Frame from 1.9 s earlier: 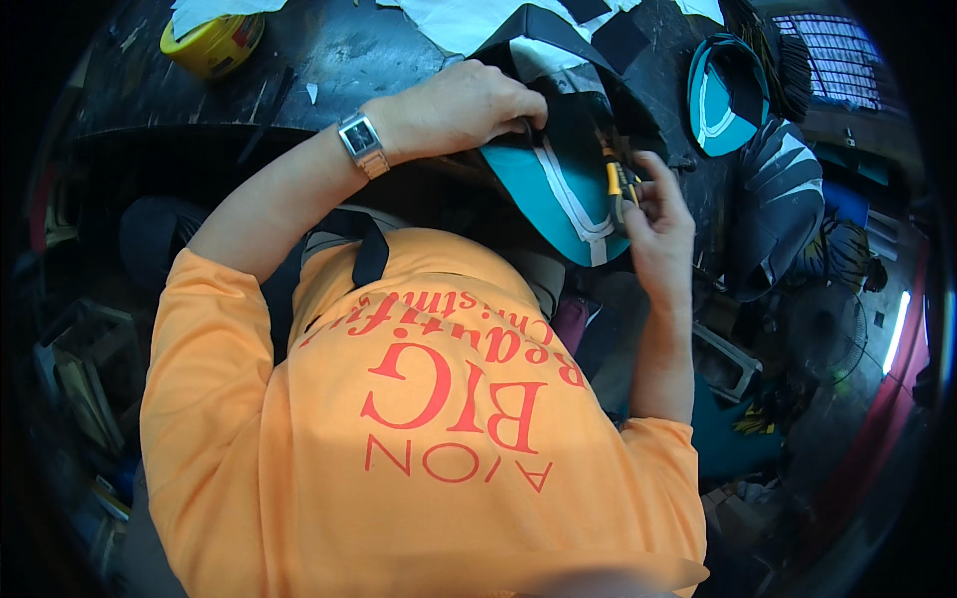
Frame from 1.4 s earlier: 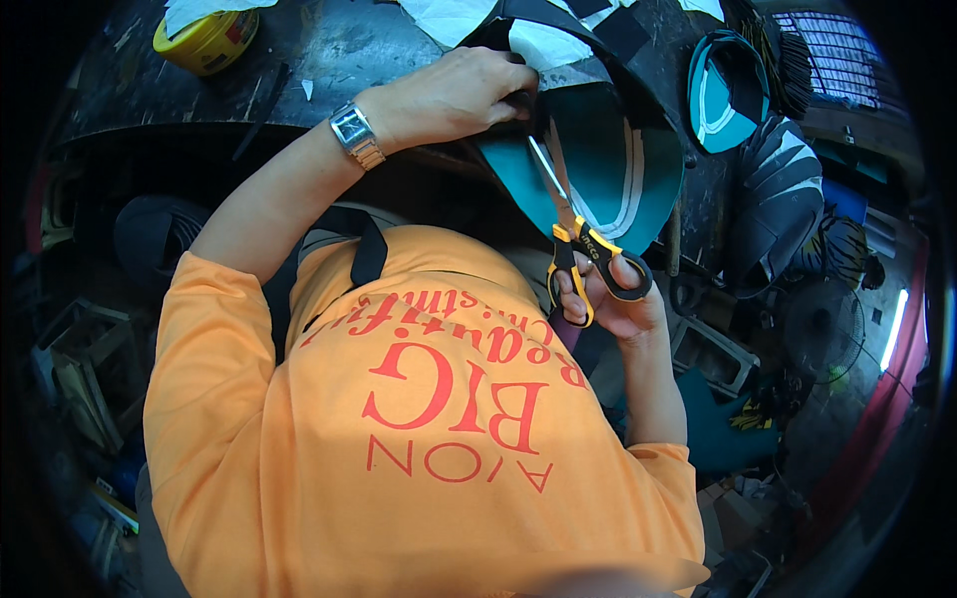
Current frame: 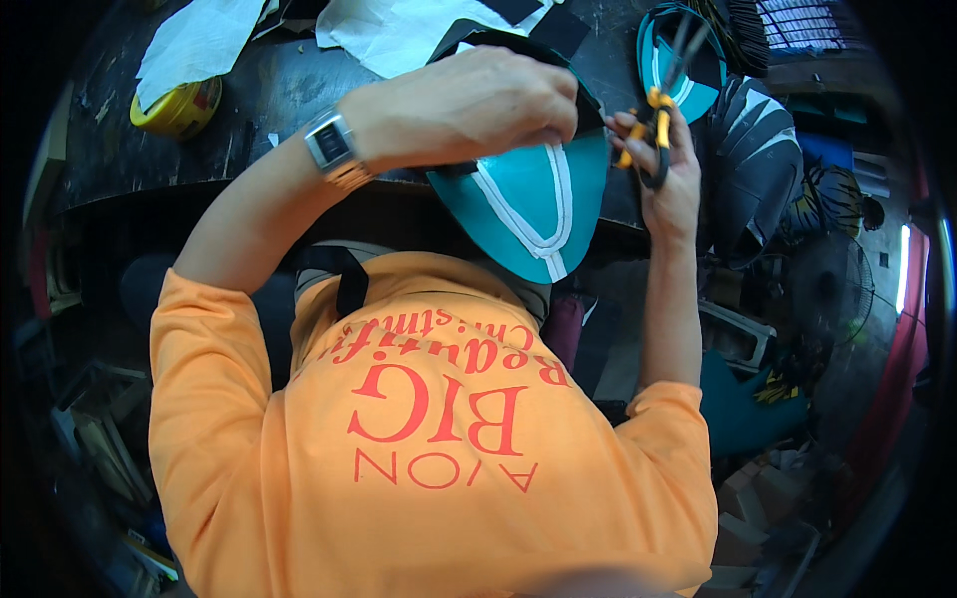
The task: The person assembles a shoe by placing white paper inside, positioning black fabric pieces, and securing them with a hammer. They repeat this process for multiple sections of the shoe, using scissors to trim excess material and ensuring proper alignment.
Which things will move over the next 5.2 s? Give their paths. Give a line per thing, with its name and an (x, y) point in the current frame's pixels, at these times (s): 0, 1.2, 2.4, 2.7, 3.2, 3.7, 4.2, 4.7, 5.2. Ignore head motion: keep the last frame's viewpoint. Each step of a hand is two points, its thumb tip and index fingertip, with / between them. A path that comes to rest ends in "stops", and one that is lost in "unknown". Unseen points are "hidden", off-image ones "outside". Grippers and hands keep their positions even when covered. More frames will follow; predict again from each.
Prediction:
yellow and black scissors: (661, 105) (588, 102) (580, 96) (582, 103) (621, 217) (583, 233) (582, 231) (673, 212) (673, 176)
black shoe upper with teal lining: (523, 161) (489, 170) (498, 179) (496, 178) (497, 174) (496, 171) (499, 169) (526, 167) (513, 154)
left hand: (538, 141)/(547, 129) (535, 132)/(554, 124) (529, 147)/(534, 142) (527, 150)/(531, 144) (530, 138)/(538, 134) (556, 128)/(552, 123) (564, 121)/(566, 114) (528, 135)/(570, 106) (415, 174)/(383, 102)
right hand: (629, 139)/(652, 96) (572, 142)/(590, 87) (572, 129)/(585, 83) (573, 134)/(589, 88) (618, 258)/(636, 203) (594, 278)/(603, 223) (588, 272)/(597, 225) (665, 251)/(683, 212) (678, 200)/(681, 175)

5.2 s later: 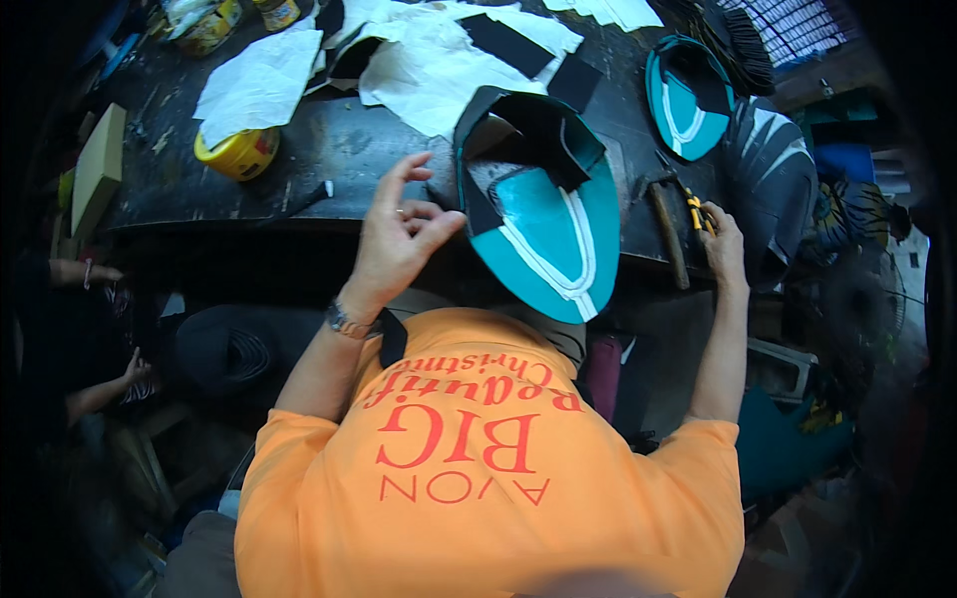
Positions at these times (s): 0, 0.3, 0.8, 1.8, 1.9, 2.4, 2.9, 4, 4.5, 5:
white lining with black fabric tongue: hidden hidden hidden hidden (357, 15) (357, 15) (357, 15) (420, 13) outside (526, 23)
plain white lining sheet: (259, 85) (259, 85) (259, 85) (259, 50) (260, 38) (384, 56) (416, 146) (459, 112) stops
left hand: (457, 218)/(425, 154) (498, 212)/(469, 133) (442, 141)/(437, 116) (274, 46)/(272, 48) (255, 27)/(266, 27) (395, 92)/(412, 73) (469, 183)/(479, 158) (413, 147)/(367, 86) (405, 138)/(361, 88) (439, 145)/(432, 135)
right hand: (704, 231)/(704, 206) (694, 193)/(700, 168) (571, 66)/(590, 45) (576, 95)/(587, 71) (577, 95)/(586, 72) (576, 95)/(587, 72) (578, 87)/(589, 65) outside outside (596, 33)/(617, 21)

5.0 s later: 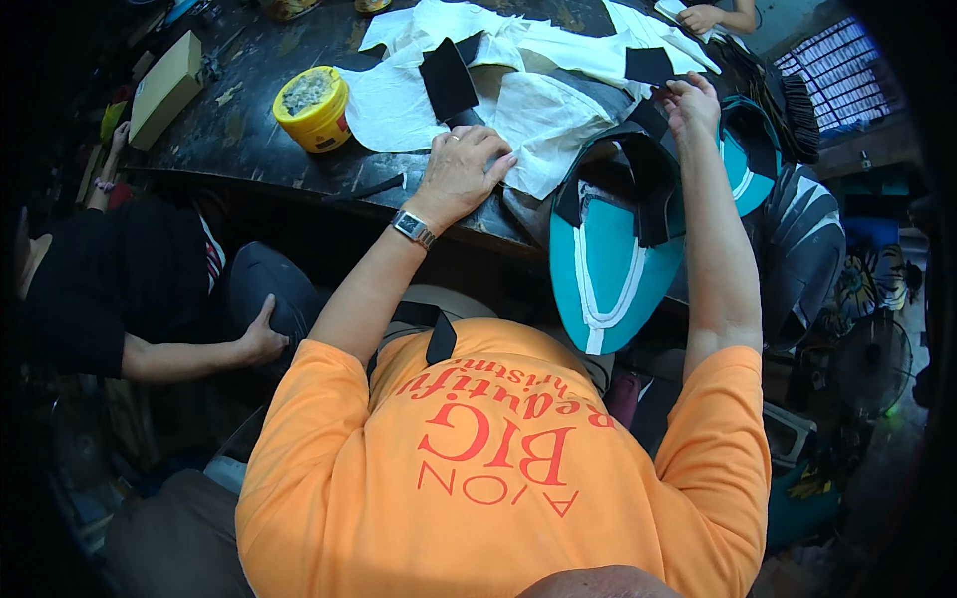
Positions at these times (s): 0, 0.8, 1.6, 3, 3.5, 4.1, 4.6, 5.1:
white lining with black fabric tongue: (606, 60) (721, 105) (591, 236) (616, 271) (603, 267) (601, 266) stops
left hand: (510, 161)/(504, 150) (511, 153)/(503, 126) (547, 180)/(557, 169) (566, 254)/(588, 245) (567, 233)/(582, 216) (561, 227)/(575, 213) (558, 222)/(570, 215) (559, 224)/(566, 212)
right hand: (667, 81)/(687, 73) (809, 123)/(810, 79) (647, 248)/(654, 192) (660, 262)/(655, 242) (652, 265)/(646, 244) (644, 269)/(642, 248) (643, 262)/(639, 242) (646, 259)/(641, 239)

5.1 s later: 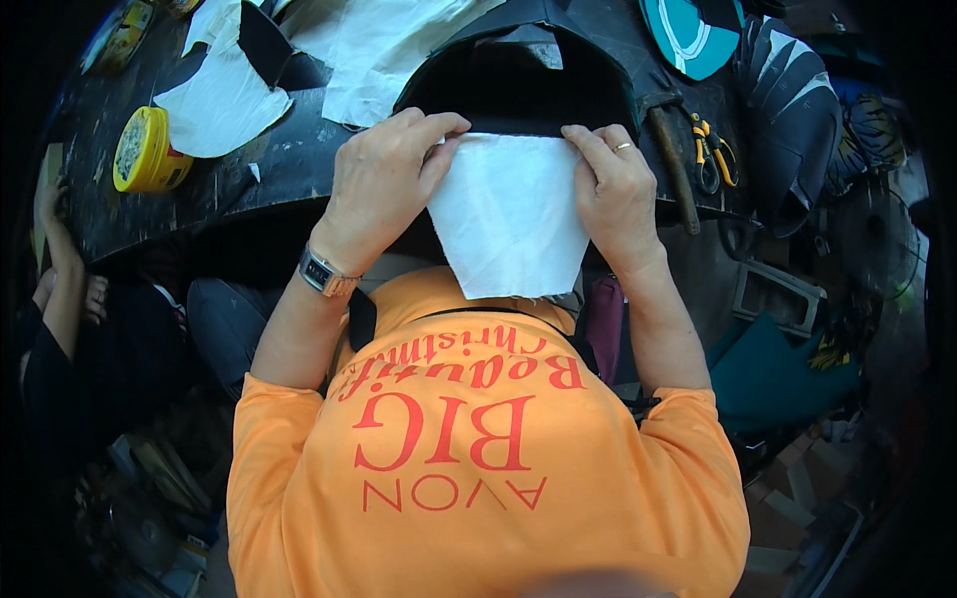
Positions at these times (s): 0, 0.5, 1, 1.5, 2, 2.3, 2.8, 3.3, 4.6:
black shoe upper with teal lining: (516, 120) (516, 120) (516, 120) (516, 120) (531, 111) (459, 100) (297, 194) (318, 190) (465, 166)
white lining with black fabric tongue: (508, 191) (519, 191) (533, 185) (522, 181) (536, 181) (417, 214) (337, 261) (261, 315) (473, 236)
left hand: (451, 145)/(457, 126) (467, 146)/(463, 110) (552, 218)/(568, 161) (572, 226)/(555, 138) (557, 149)/(548, 100) (469, 102)/(480, 72) (302, 155)/(353, 102) (308, 140)/(375, 88) (517, 197)/(523, 131)
right hand: (586, 154)/(571, 131) (589, 143)/(574, 123) (590, 140)/(577, 103) (613, 139)/(616, 102) (624, 136)/(608, 121) (476, 256)/(512, 98) (384, 296)/(339, 206) (395, 268)/(356, 179) (595, 139)/(552, 91)

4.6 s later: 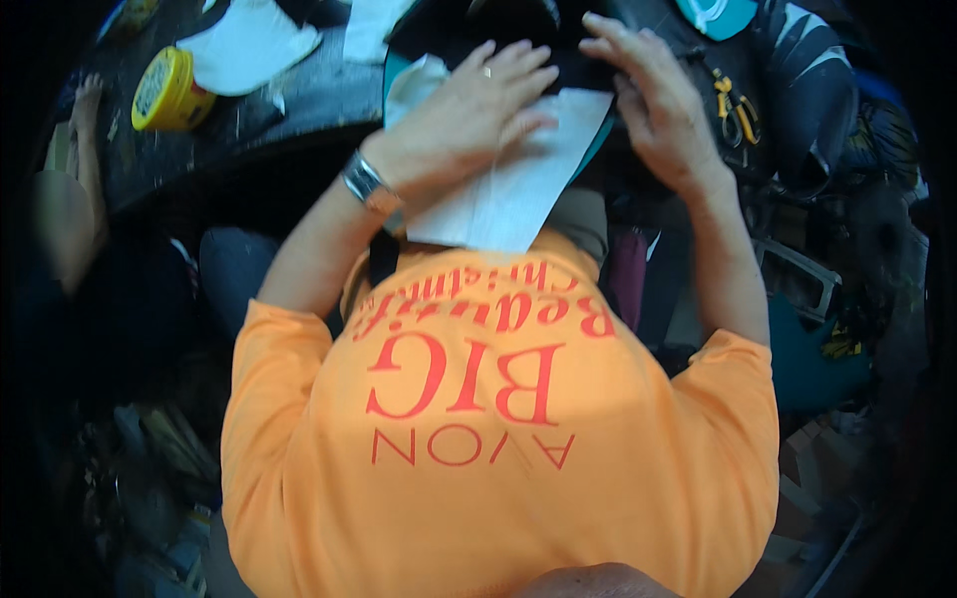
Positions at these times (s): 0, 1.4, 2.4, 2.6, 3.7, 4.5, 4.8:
black shoe upper with teal lining: (501, 78) (517, 66) (527, 62) (543, 59) (554, 55) (540, 52) (539, 52)
white lining with black fabric tongue: (501, 167) (490, 149) (535, 148) (555, 144) (597, 135) (559, 134) (541, 129)
left hand: (546, 129)/(551, 69) (492, 77)/(497, 49) (534, 121)/(537, 66) (537, 116)/(541, 61) (575, 161)/(582, 64) (592, 156)/(574, 69) (602, 168)/(581, 70)
right hand: (623, 75)/(582, 23) (587, 133)/(568, 120) (613, 95)/(583, 78) (616, 90)/(600, 76) (606, 83)/(633, 86) (607, 78)/(614, 79) (619, 99)/(614, 94)

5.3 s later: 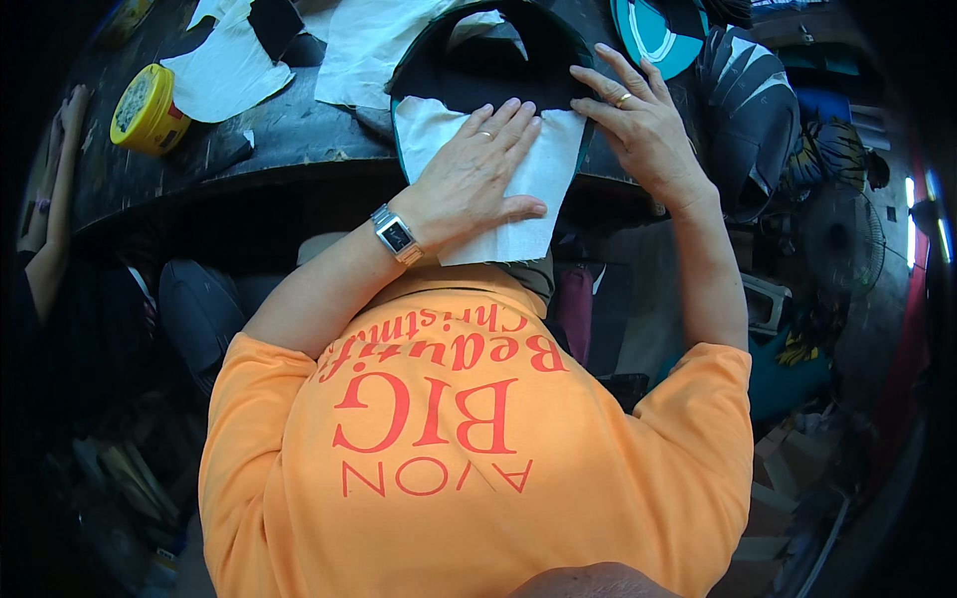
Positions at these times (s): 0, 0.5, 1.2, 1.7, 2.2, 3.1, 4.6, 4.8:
black shoe upper with teal lining: (493, 99) (500, 97) (509, 103) (510, 104) (548, 91) stops
white lining with black fabric tongue: (490, 172) (490, 174) (493, 178) (491, 176) (569, 160) (569, 162) (569, 153) (573, 153)
left hand: (546, 212)/(539, 121) (543, 210)/(545, 124) (539, 222)/(573, 139) (551, 204)/(565, 122) (474, 140)/(476, 107) (506, 122)/(492, 99) (464, 90)/(453, 87) (463, 102)/(455, 93)
right hand: (599, 116)/(574, 101) (562, 67)/(563, 58) (596, 138)/(588, 125) (580, 125)/(615, 81) (515, 136)/(504, 81) (502, 136)/(542, 77) (460, 203)/(447, 138) (454, 215)/(436, 154)

